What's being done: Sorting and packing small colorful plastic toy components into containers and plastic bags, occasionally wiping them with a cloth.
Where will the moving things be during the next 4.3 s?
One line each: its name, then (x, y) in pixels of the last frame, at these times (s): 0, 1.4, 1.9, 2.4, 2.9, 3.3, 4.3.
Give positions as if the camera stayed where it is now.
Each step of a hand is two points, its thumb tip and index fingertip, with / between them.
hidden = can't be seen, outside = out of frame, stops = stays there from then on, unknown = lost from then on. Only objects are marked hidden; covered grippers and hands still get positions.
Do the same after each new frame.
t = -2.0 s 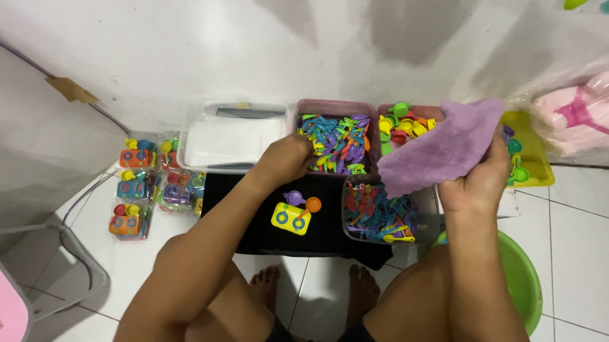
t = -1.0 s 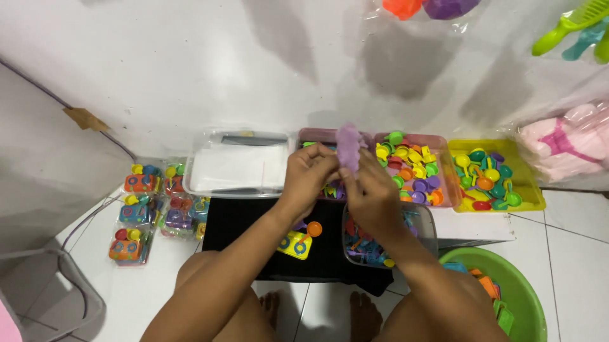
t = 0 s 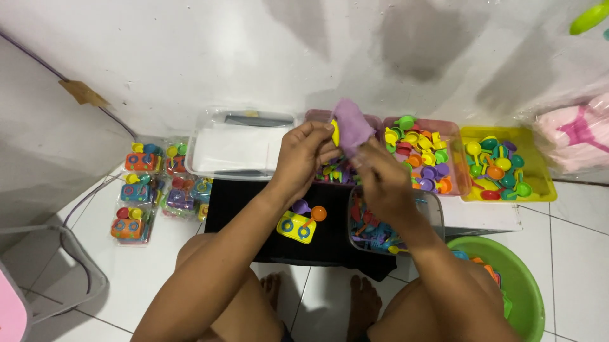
purple cloth: (351, 126) (413, 151) (413, 152) (351, 138) (339, 120) (349, 125) (344, 137)
left hand: (330, 130)/(331, 132) (312, 163)/(312, 165) (321, 159)/(317, 162) (340, 139)/(346, 134) (322, 129)/(333, 121) (334, 138)/(342, 133) (316, 126)/(321, 124)
right hand: (354, 155)/(350, 158) (462, 139)/(460, 140) (464, 138)/(458, 134) (350, 154)/(344, 141) (334, 150)/(333, 135) (342, 141)/(345, 132) (361, 153)/(356, 147)

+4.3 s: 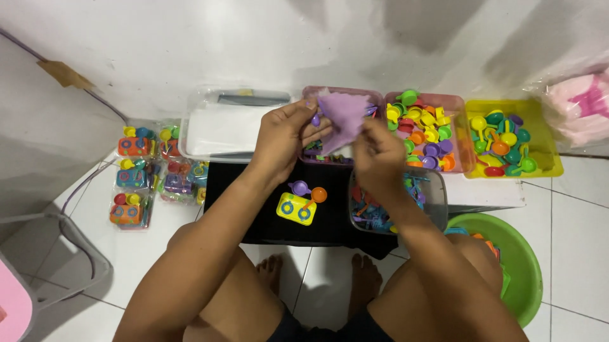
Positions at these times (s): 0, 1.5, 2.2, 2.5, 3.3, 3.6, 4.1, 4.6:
purple cloth: (343, 118) (451, 127) (462, 129) (454, 129) (450, 129) (441, 129) (428, 129) (439, 130)
pair of small purple toy pieces: (316, 119) hidden (271, 198) stops
left hand: (313, 107)/(318, 105) (316, 147)/(319, 141) (318, 129)/(313, 132) (325, 139)/(321, 140) (322, 131)/(322, 132) (329, 123)/(335, 119) (322, 129)/(328, 123) (313, 133)/(310, 139)
right hand: (361, 134)/(355, 129) (491, 124)/(489, 107) (501, 126)/(499, 111) (494, 125)/(492, 108) (488, 126)/(483, 108) (479, 126)/(476, 108) (466, 129)/(461, 114) (475, 126)/(470, 109)

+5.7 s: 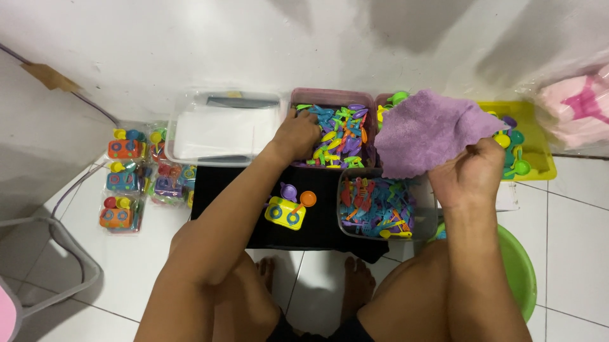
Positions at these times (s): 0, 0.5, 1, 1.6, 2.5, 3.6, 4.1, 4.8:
purple cloth: (431, 132) (432, 132) (432, 132) (431, 133) (430, 134) (428, 134) (350, 137) (341, 121)
small green toy pieces: hidden hidden hidden hidden hidden (322, 111) (352, 106) (334, 112)
left hand: (307, 146)/(311, 138) (314, 156)/(316, 155) (305, 125)/(313, 119) (304, 144)/(303, 139) (301, 137)/(302, 140) (318, 118)/(323, 110) (352, 116)/(347, 106) (335, 121)/(334, 106)
right hand: (469, 125)/(462, 108) (470, 125)/(463, 110) (471, 127)/(462, 110) (470, 126)/(460, 107) (468, 127)/(452, 103) (468, 127)/(456, 110) (356, 118)/(367, 105) (339, 119)/(342, 108)

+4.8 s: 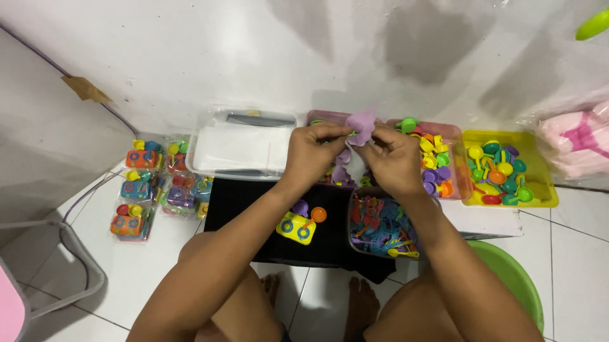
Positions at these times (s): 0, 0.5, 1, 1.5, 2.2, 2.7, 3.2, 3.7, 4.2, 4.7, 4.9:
purple cloth: (356, 143) (356, 156) (360, 154) (357, 155) (354, 147) (476, 159) (476, 163) (467, 164) stops
small green toy pieces: (351, 134) (349, 135) (345, 135) (332, 151) (316, 170) (308, 189) (301, 205) stops
left hand: (350, 142)/(350, 129) (356, 142)/(351, 130) (342, 139)/(340, 127) (343, 152)/(353, 135) (310, 176)/(310, 165) (288, 214)/(295, 209) (358, 204)/(355, 204) (375, 201)/(374, 203) (376, 195)/(377, 199) (374, 195)/(373, 200) (373, 197)/(373, 203)
right hand: (354, 141)/(357, 130) (359, 135)/(365, 132) (384, 132)/(386, 124) (353, 145)/(356, 136) (406, 125)/(392, 116) (497, 151)/(496, 136) (495, 149)/(490, 134) (477, 145)/(467, 131) (464, 146)/(452, 133) (452, 145)/(441, 133) (448, 145)/(438, 133)

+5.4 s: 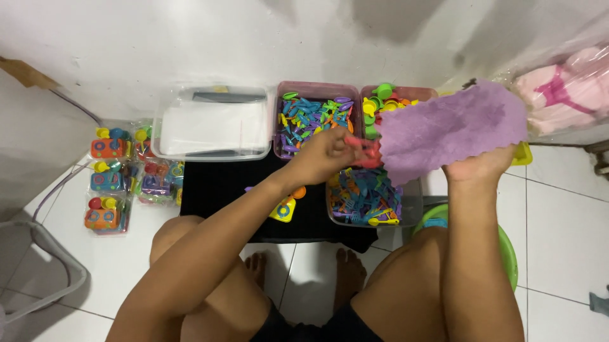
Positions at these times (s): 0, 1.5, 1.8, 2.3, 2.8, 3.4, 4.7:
purple cloth: (451, 129) (350, 112) (340, 113) (341, 112) (351, 114) (304, 108) (335, 124)
red toy utensils: (365, 152) (328, 114) (325, 136) (331, 158) (325, 138) hidden (322, 120)
left hand: (356, 152)/(362, 150) (320, 122)/(326, 117) (323, 126)/(333, 129) (323, 138)/(332, 147) (319, 127)/(329, 130) (289, 89)/(309, 90) (315, 111)/(324, 92)
right hand: (427, 112)/(420, 99) (369, 75)/(360, 98) (335, 111)/(337, 104) (348, 111)/(351, 125) (365, 94)/(358, 109) (307, 133)/(293, 118) (357, 110)/(325, 105)

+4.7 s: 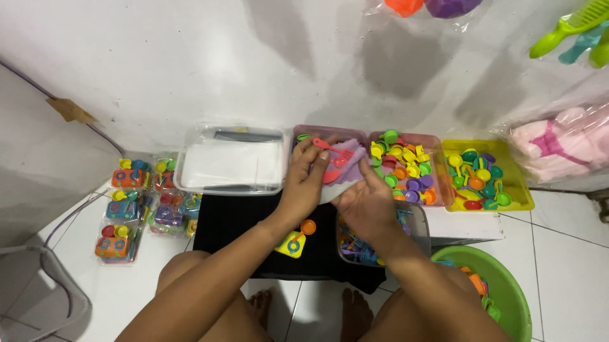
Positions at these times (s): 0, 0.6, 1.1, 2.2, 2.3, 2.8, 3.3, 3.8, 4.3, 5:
purple cloth: (346, 166) (370, 187) (373, 173) (211, 241) stops
yellow toy stove: (291, 244) (291, 244) (291, 244) (277, 226) (278, 226) (278, 226) (277, 234) (289, 216) (299, 188) (384, 120)
red toy utensils: (334, 161) (309, 173) (325, 221) (322, 212) stops
clear plastic bag: hidden hidden hidden hidden hidden hidden (258, 123) (254, 130) (264, 112) (337, 168)
left hand: (329, 155)/(338, 138) (307, 171)/(308, 181) (321, 218)/(329, 200) (267, 171)/(253, 169) (265, 172)/(255, 169) (264, 171)/(259, 171) (253, 140)/(252, 129) (253, 123)/(242, 99) (268, 118)/(262, 111) (335, 161)/(332, 142)
right hand: (366, 155)/(337, 149) (405, 151)/(388, 146) (415, 148)/(409, 143) (273, 254)/(276, 233) (276, 251)/(278, 230) (280, 243)/(278, 228) (279, 245)/(273, 220) (279, 212)/(287, 193) (307, 180)/(314, 162) (400, 134)/(421, 102)

